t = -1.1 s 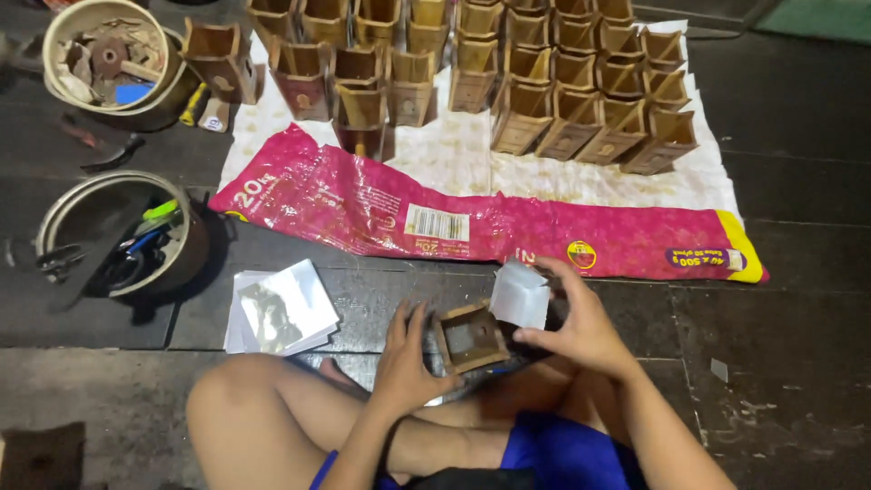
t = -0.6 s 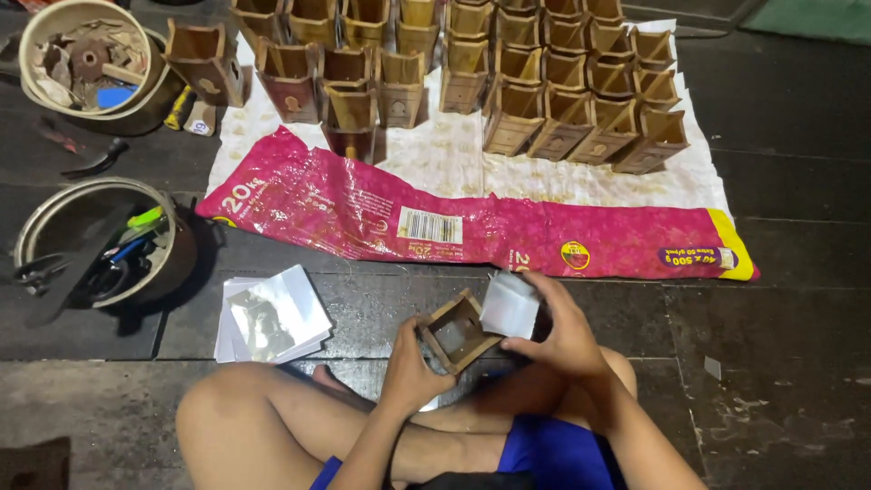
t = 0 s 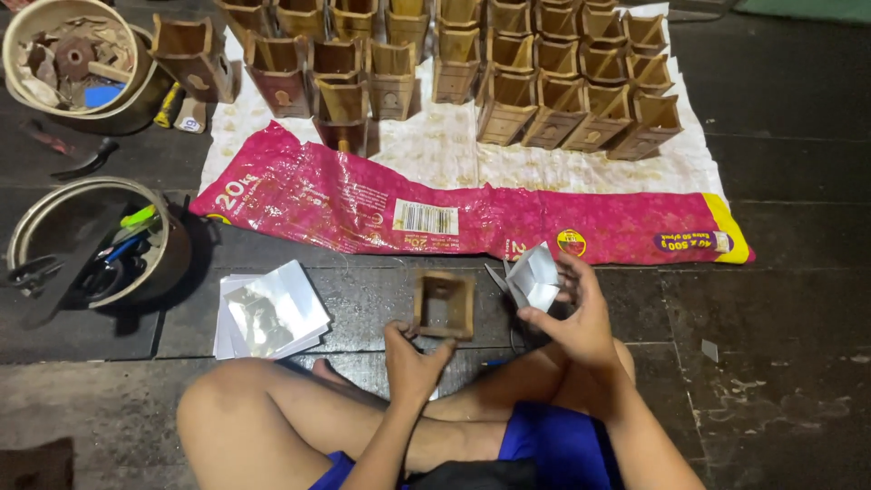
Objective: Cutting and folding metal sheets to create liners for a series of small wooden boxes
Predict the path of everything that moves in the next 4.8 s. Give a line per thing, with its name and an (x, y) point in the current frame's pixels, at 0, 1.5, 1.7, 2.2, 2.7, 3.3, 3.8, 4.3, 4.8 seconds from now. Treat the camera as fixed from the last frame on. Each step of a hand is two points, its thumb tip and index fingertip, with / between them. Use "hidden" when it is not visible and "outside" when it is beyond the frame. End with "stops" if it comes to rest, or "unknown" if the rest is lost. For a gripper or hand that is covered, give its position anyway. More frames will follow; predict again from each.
small square wooden box: (444, 306) (482, 312) stops
folded silver metal liner: (533, 279) (489, 301) stops
left hand: (450, 345)/(409, 322) (449, 294)/(455, 288) (461, 303)/(457, 288) (479, 315)/(457, 290) (476, 308)/(455, 284) (474, 316)/(456, 282) (474, 303)/(456, 281) stops
right hand: (519, 312)/(560, 253) (495, 333)/(488, 271) (495, 334)/(486, 274) (492, 336)/(486, 284) (488, 330)/(487, 281) (490, 325)/(480, 287) (496, 302)/(497, 269) (499, 294)/(502, 279) (484, 280)/(494, 282)

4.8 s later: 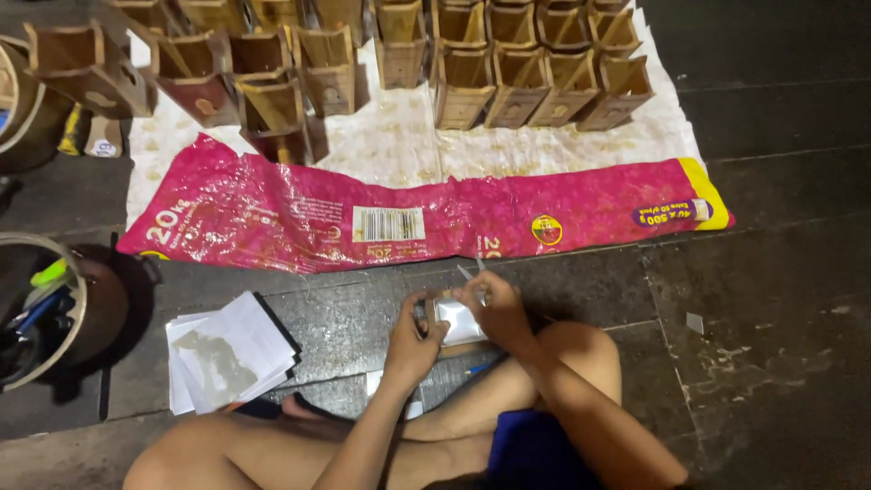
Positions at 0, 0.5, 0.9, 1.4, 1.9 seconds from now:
left hand: (444, 324)/(424, 297) (445, 312)/(430, 295) (442, 317)/(432, 297) (466, 343)/(425, 297) (453, 333)/(425, 297)
right hand: (454, 294)/(464, 294) (448, 305)/(452, 295) (446, 304)/(451, 295) (449, 351)/(479, 284) (465, 325)/(489, 286)

